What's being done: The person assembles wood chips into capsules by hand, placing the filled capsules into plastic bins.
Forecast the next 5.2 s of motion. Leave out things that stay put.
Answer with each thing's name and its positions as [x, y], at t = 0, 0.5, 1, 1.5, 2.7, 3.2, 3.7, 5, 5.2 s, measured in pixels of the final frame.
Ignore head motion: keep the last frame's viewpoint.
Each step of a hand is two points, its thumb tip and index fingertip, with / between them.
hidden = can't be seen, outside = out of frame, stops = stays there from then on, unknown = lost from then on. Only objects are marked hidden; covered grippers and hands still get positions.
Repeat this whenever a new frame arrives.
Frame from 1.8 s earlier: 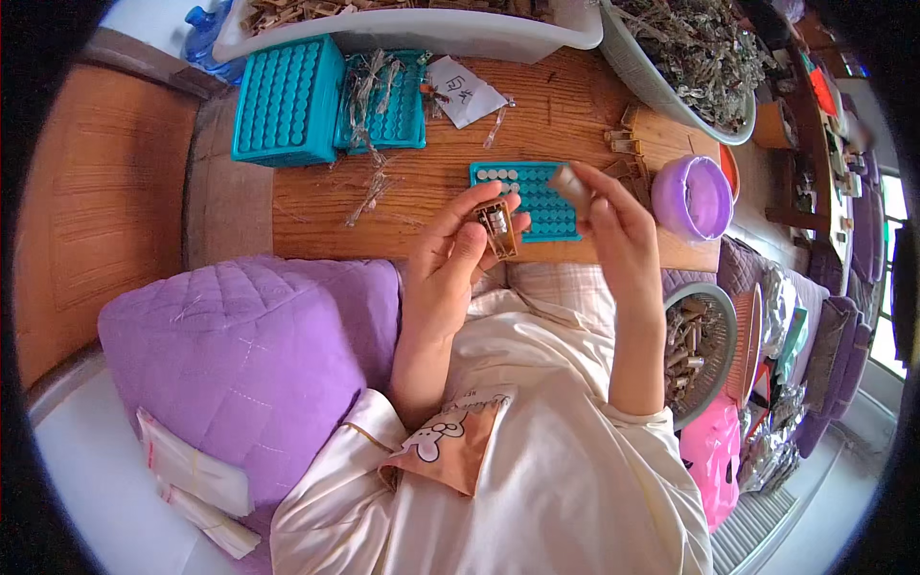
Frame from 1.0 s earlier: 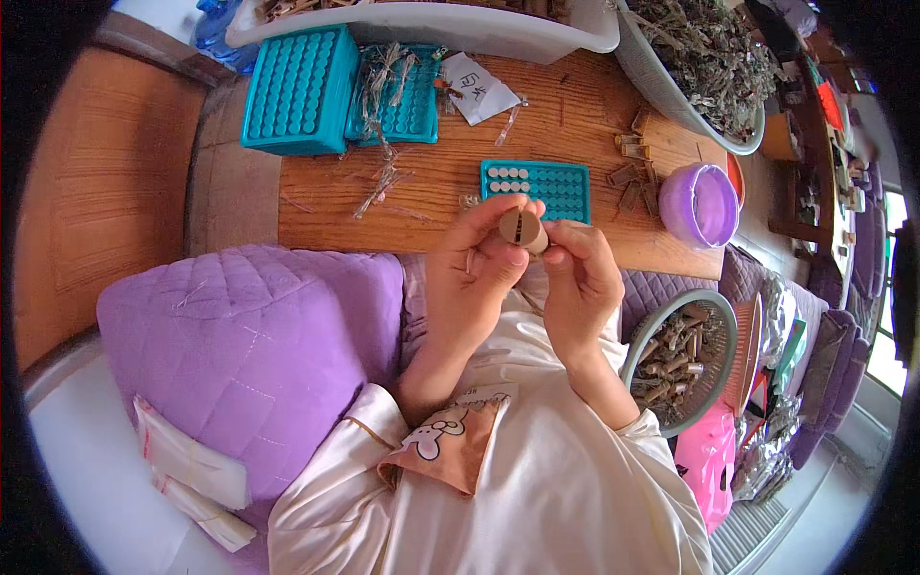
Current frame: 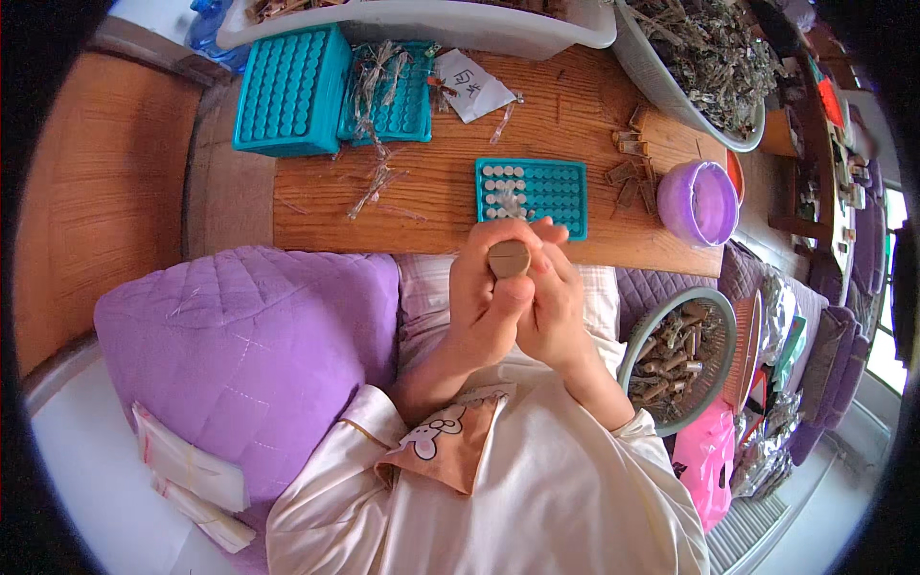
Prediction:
brown cork-shaped casing half with batteries and wire: [509, 266] [520, 301] [520, 260] [527, 219] [545, 218] [568, 252] [577, 269] [585, 265] [589, 268]
brown half-round casing cover: [509, 252] [529, 292] [525, 253] [531, 215] [549, 216] [571, 253] [580, 269] [587, 265] [592, 269]
small clear plastic tab: hidden hidden hidden hidden hidden [595, 236] [599, 254] [579, 243] hidden
left hand: [526, 290]/[525, 233] [513, 330]/[564, 289] [480, 267]/[550, 245] [495, 212]/[522, 185] [519, 197]/[555, 209] [547, 231]/[581, 222] [559, 247]/[591, 238] [585, 250]/[598, 231] [583, 258]/[600, 237]
right hand: [490, 289]/[503, 236] [494, 310]/[518, 269] [513, 299]/[532, 269] [700, 196]/[695, 192] [726, 208]/[726, 198] [615, 237]/[613, 223] [615, 259]/[627, 256] [612, 251]/[615, 241] [619, 256]/[625, 246]

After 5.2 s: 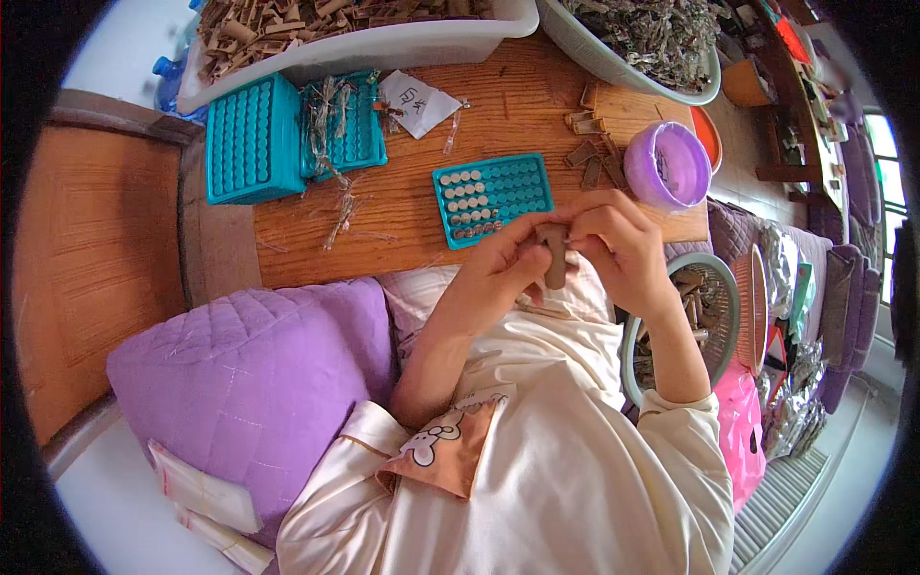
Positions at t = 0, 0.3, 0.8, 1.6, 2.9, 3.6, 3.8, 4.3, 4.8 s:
brown cork-shaped casing half with batteries and wire: [552, 254] [562, 260] [672, 267] hidden hidden hidden hidden hidden hidden
brown half-round casing cover: [555, 254] [566, 260] [673, 263] hidden hidden hidden hidden hidden hidden
brown casing half with compartments: hidden hidden hidden hidden hidden hidden outside [379, 1] [489, 111]
silver LED wire bundle with circuit board: hidden hidden hidden hidden hidden hidden hidden [684, 0] [701, 7]
left hand: [543, 245]/[560, 221] [552, 291]/[559, 272] [522, 265]/[533, 261] [382, 31]/[366, 29] [402, 40]/[407, 25] outside outside [377, 4]/outside [499, 113]/[505, 88]
right hand: [580, 237]/[582, 225] [613, 247]/[577, 247] [708, 265]/[684, 243] [702, 193]/[698, 172] [694, 4]/[696, 1] outside outside outside outside

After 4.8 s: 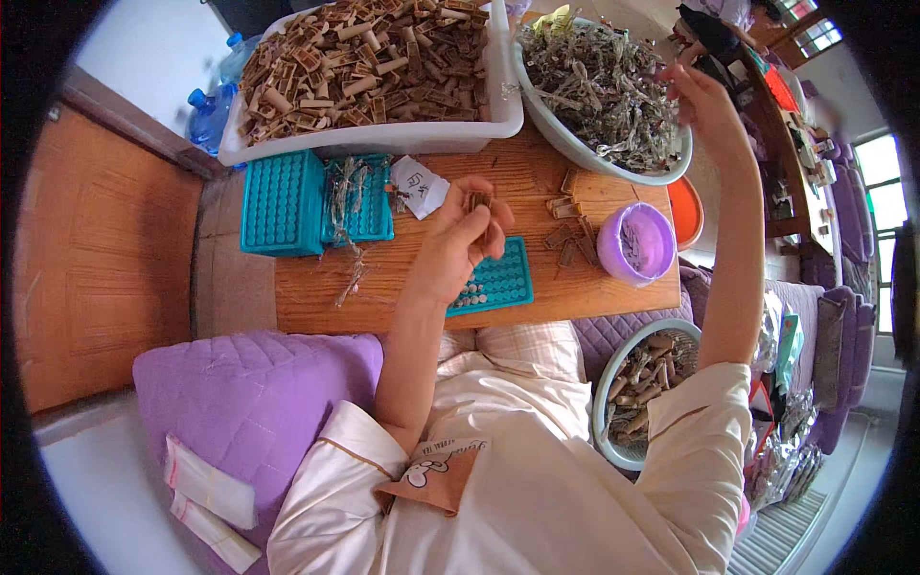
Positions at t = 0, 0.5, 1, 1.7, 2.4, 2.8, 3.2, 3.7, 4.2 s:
brown casing half with compartments: [477, 206] [453, 286] [443, 298] [464, 292] [469, 288] [467, 285] [466, 279] [459, 281] [447, 274]
silver LED wire bundle with circuit board: [670, 92] [492, 278] [491, 288] [505, 306] [479, 301] [472, 291] [468, 282] [461, 284] [448, 273]
left hand: [484, 208]/[491, 187] [486, 280]/[476, 264] [483, 298]/[477, 267] [450, 288]/[477, 252] [474, 309]/[472, 261] [460, 287]/[456, 251] [444, 273]/[454, 246] [450, 285]/[450, 250] [441, 277]/[438, 247]
right hand: [673, 76]/[663, 81] [513, 296]/[521, 282] [501, 299]/[501, 269] [507, 314]/[525, 296] [497, 319]/[491, 310] [496, 306]/[508, 272] [487, 307]/[489, 269] [490, 304]/[497, 245] [476, 271]/[470, 238]

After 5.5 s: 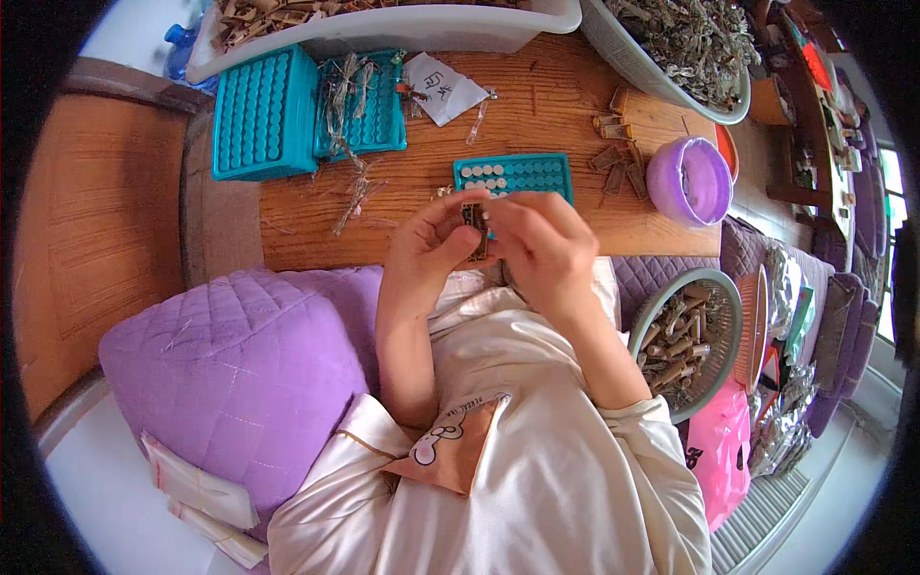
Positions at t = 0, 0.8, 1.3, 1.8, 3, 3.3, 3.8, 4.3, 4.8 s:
brown casing half with compartments: [474, 230] [469, 232] [462, 226] [459, 233] [550, 287] [561, 306] [525, 250] [509, 230] [508, 230]
silver LED wire bundle with circuit board: [448, 196] [447, 191] [451, 184] [442, 187] [529, 251] [519, 239] [498, 217] [471, 189] [475, 193]
silver button battery: [484, 216] [470, 219] hidden hidden hidden hidden [527, 232] hidden hidden
silver button battery: hidden [528, 218] [496, 220] [460, 223] hidden hidden [527, 239] hidden hidden
brown half-round casing cover: hidden hidden hidden hidden [607, 161] [607, 161] [608, 160] [544, 242] [526, 236]
left hand: [476, 225]/[480, 192] [469, 224]/[482, 204] [463, 223]/[477, 203] [458, 223]/[473, 206] [553, 313]/[554, 279] [549, 317]/[570, 302] [516, 239]/[535, 212] [501, 240]/[503, 191] [519, 254]/[511, 201]
right hand: [506, 223]/[501, 207] [535, 225]/[539, 201] [512, 234]/[514, 206] [536, 217]/[538, 196] [560, 293]/[564, 258] [596, 254]/[592, 211] [625, 192]/[622, 175] [544, 270]/[551, 208] [528, 268]/[539, 218]

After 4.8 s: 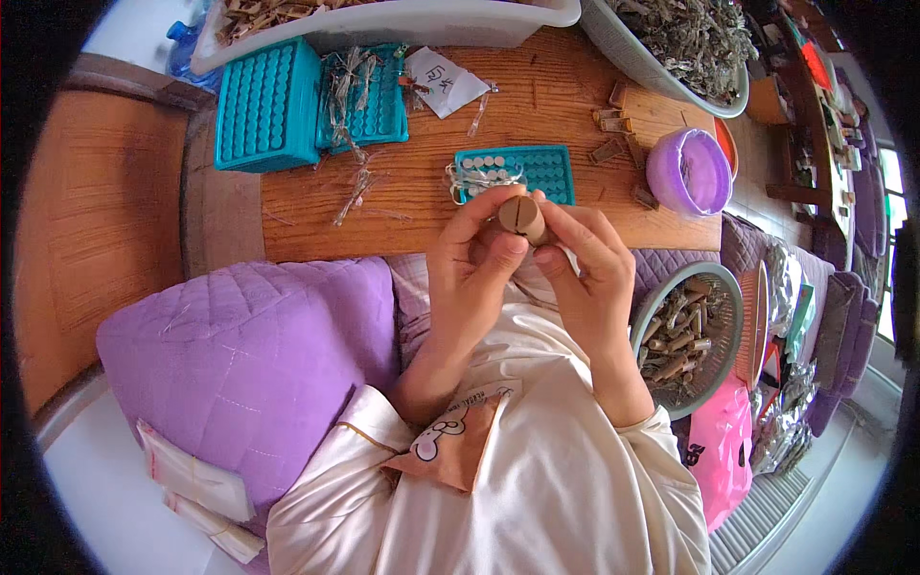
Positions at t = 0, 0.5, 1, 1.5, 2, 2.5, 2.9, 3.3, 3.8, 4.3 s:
brown casing half with compartments: [510, 216] [532, 258] [549, 244] [509, 209] [516, 209] [529, 214] [533, 221] [549, 233] stops
silver LED wire bundle with circuit board: [477, 180] [531, 190] [525, 203] [541, 224] [547, 230] [549, 252] [549, 267] hidden hidden hidden
brown half-round casing cover: [529, 218] [535, 245] [560, 238] [519, 204] [525, 206] [538, 213] [541, 220] [556, 232] [552, 226] [561, 224]
small clear plastic tab: hidden hidden hidden hidden hidden hidden [599, 183] [567, 205] hidden hidden
left hand: [522, 239]/[513, 187] [531, 275]/[555, 237] [528, 243]/[573, 221] [477, 197]/[516, 176] [478, 192]/[517, 175] [497, 187]/[537, 188] [504, 193]/[547, 194] [530, 211]/[559, 195] [534, 207]/[554, 195] [549, 210]/[563, 202]
right hand: [531, 255]/[541, 204] [511, 287]/[518, 240] [557, 280]/[548, 268] [691, 162]/[688, 154] [709, 171]/[707, 164] [718, 169]/[710, 155] [614, 176]/[612, 165] [584, 201]/[582, 195] [567, 208]/[570, 201] [572, 215]/[569, 206]

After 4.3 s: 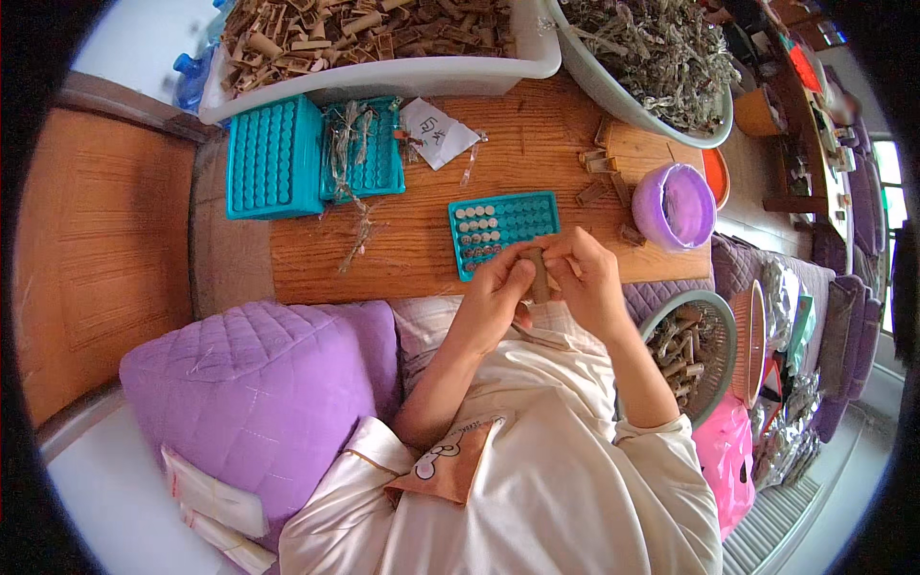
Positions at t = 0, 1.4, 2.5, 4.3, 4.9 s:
brown casing half with compartments: hidden outside [481, 236] [504, 266] [506, 247]
silver LED wire bundle with circuit board: hidden [707, 88] [650, 168] [528, 269] [525, 264]
left hand: [531, 258]/[546, 247] outside [529, 242]/[526, 212] [529, 313]/[501, 232] [505, 250]/[504, 198]
right hand: [553, 261]/[551, 253] [703, 88]/[710, 77] [681, 158]/[671, 98] [545, 279]/[552, 276] [534, 270]/[540, 242]

